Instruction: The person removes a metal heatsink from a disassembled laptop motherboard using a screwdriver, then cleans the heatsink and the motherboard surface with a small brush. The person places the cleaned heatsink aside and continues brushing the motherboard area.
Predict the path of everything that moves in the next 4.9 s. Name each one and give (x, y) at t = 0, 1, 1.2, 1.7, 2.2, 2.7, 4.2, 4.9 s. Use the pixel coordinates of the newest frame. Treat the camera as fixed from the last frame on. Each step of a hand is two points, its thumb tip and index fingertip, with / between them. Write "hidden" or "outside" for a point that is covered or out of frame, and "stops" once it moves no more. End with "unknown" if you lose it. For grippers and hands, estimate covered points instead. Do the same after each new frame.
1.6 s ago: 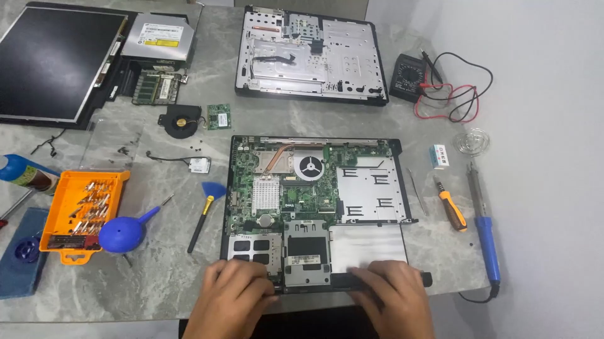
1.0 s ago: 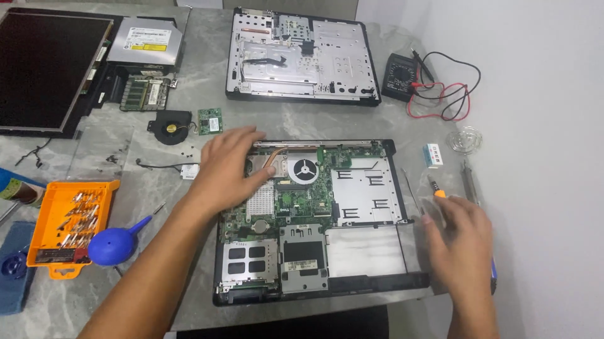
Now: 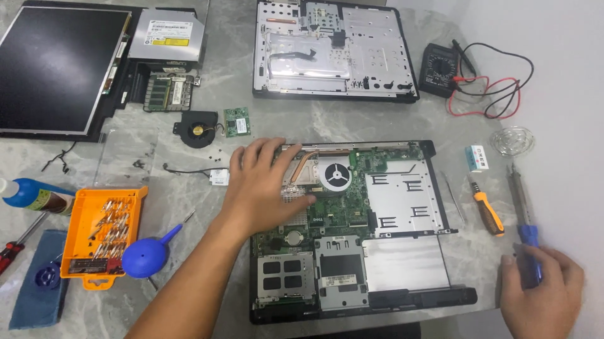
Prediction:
orange and black screwdriver: (486, 209) (486, 209) (486, 209) (486, 209) (486, 209) (486, 209) (421, 260) (453, 234)
laptop base with green motherboard: (355, 227) (355, 227) (355, 227) (355, 227) (355, 227) (355, 227) (352, 230) (370, 219)
left hand: (313, 197)/(298, 144) (309, 206)/(297, 145) (315, 198)/(295, 142) (296, 182)/(287, 134) (257, 173)/(279, 135) (255, 173)/(278, 138) (251, 247)/(263, 177) (278, 244)/(278, 175)
right hand: (509, 259)/(525, 248) (351, 209)/(346, 190) (339, 227)/(344, 195) (338, 320)/(358, 282) (333, 313)/(365, 298) (336, 316)/(366, 296) (427, 277)/(424, 281) (462, 254)/(461, 258)

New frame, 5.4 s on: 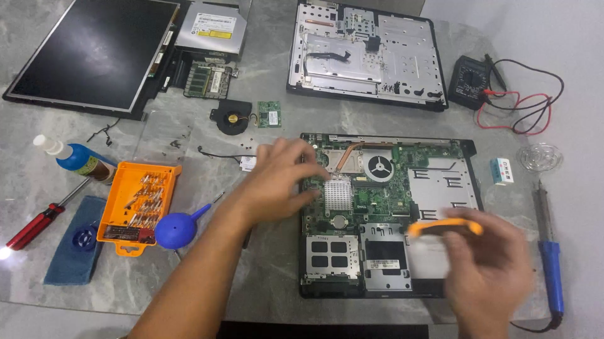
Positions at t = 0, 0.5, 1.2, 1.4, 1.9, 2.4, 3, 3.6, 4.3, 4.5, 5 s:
orange and black screwdriver: (442, 227) (342, 191) (336, 194) (330, 193) (334, 196) (330, 202) (340, 199) (337, 196) (335, 197) (339, 199) (339, 205)
left hand: (320, 197)/(329, 180) (323, 210)/(330, 197) (318, 212)/(332, 208) (327, 216)/(329, 211) (329, 211)/(326, 205) (330, 213)/(335, 199) (332, 217)/(335, 205) (331, 217)/(346, 202) (327, 213)/(340, 199) (335, 217)/(337, 203) (336, 215)/(340, 202)
right hand: (447, 231)/(471, 218) (339, 194)/(347, 176) (334, 196)/(338, 174) (323, 204)/(325, 186) (337, 203)/(324, 179) (335, 199)/(325, 195) (337, 197)/(334, 185) (340, 198)/(332, 181) (338, 195)/(326, 181) (336, 201)/(332, 188) (332, 213)/(331, 193)

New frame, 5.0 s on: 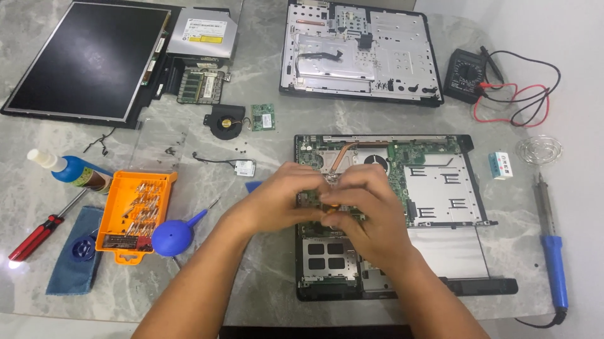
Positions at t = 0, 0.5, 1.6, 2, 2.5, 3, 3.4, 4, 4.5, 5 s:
left hand: (330, 218)/(333, 205) (325, 215)/(338, 207) (324, 219)/(329, 202) (317, 225)/(328, 180) (316, 225)/(328, 182) (318, 222)/(328, 181) (320, 221)/(328, 181) (317, 215)/(327, 188) (316, 215)/(322, 200) (322, 213)/(323, 202)
right hand: (323, 217)/(322, 197) (331, 212)/(319, 189) (324, 206)/(324, 184) (323, 209)/(324, 186) (326, 207)/(326, 184) (332, 201)/(328, 179) (333, 197)/(325, 176) (327, 205)/(327, 185) (340, 198)/(327, 182) (326, 206)/(320, 184)

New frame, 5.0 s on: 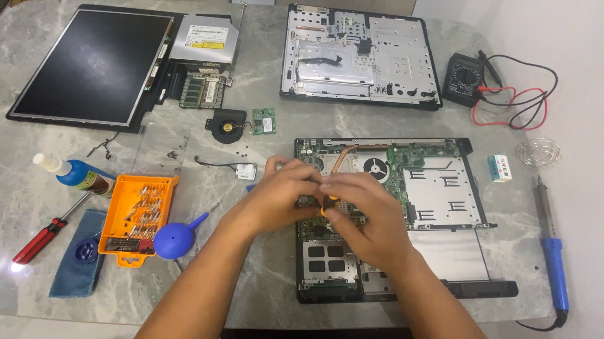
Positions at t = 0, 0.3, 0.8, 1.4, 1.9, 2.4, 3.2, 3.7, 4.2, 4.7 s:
orange and black screwdriver: (328, 204) (331, 200) (339, 194) (365, 177) (366, 176) (368, 176) (387, 166) (375, 154) (383, 159) (387, 156)
left hand: (322, 215)/(323, 204) (319, 216)/(324, 206) (313, 220)/(322, 213) (327, 207)/(328, 196) (289, 171)/(292, 164) (250, 159)/(252, 154) (317, 186)/(329, 167) (325, 226)/(326, 182) stops
right hand: (326, 207)/(319, 186) (336, 199)/(328, 178) (354, 194)/(345, 173) (387, 177)/(392, 156) (387, 177)/(393, 157) (388, 178)/(393, 161) (401, 169)/(415, 148) (376, 149)/(386, 129) (393, 149)/(400, 134) (398, 142)/(405, 127)

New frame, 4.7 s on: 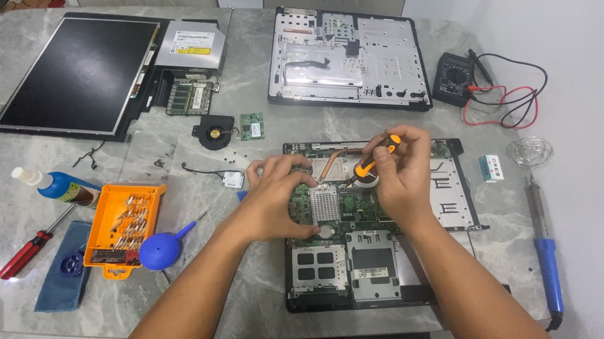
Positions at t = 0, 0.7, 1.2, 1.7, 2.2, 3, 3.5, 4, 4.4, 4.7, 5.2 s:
orange and black screwdriver: (372, 160) (348, 199) (347, 199) (359, 185) (350, 211) (353, 198) (363, 170) (350, 161) (379, 130) (367, 121) (362, 123)
silver metal heatsink: (325, 203) (319, 205) (319, 202) (325, 174) (316, 174) (308, 177) (309, 179) (302, 170) (262, 156) (266, 169) (265, 161)
left hand: (311, 234)/(312, 190) (308, 234)/(307, 191) (307, 235)/(314, 185) (311, 189)/(308, 151) (315, 177)/(312, 160) (318, 190)/(313, 157) (315, 191)/(309, 160) (295, 172)/(303, 144) (255, 150)/(268, 130) (254, 151)/(284, 141) (249, 146)/(276, 133)
right hand: (382, 147)/(389, 131) (334, 239)/(333, 187) (331, 228)/(329, 184) (330, 195)/(339, 154) (329, 201)/(326, 172) (326, 198)/(335, 158) (357, 176)/(364, 154) (351, 167)/(350, 153) (376, 136)/(378, 119) (372, 126)/(366, 113) (367, 128)/(362, 110)

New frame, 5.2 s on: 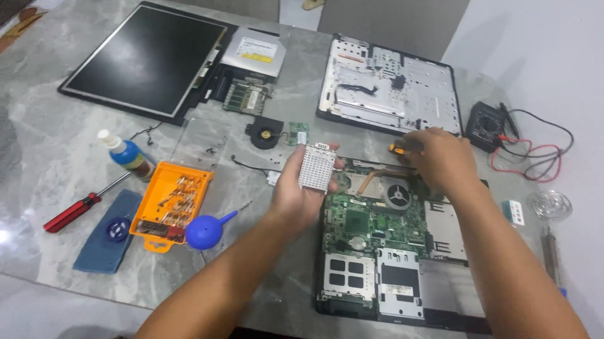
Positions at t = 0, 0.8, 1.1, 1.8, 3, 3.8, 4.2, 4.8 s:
silver metal heatsink: (317, 168) (324, 138) (230, 107) (275, 121) (333, 171) (324, 179) (318, 177) (311, 192)
small blue brush with black and yellow handle: (282, 206) (282, 206) (282, 206) (287, 257) (324, 263) (332, 195) (333, 197) (343, 205)
left hand: (305, 151)/(329, 144) (313, 142)/(315, 125) (206, 103)/(233, 88) (264, 120)/(270, 93) (321, 156)/(340, 145) (319, 157)/(344, 153) (315, 157)/(336, 156) (319, 167)/(337, 175)
right hand: (413, 155)/(409, 138) (256, 208)/(247, 198) (302, 239)/(288, 230) (278, 295)/(271, 289) (333, 297)/(312, 302) (354, 211)/(358, 207) (344, 218)/(347, 217) (360, 216)/(360, 210)

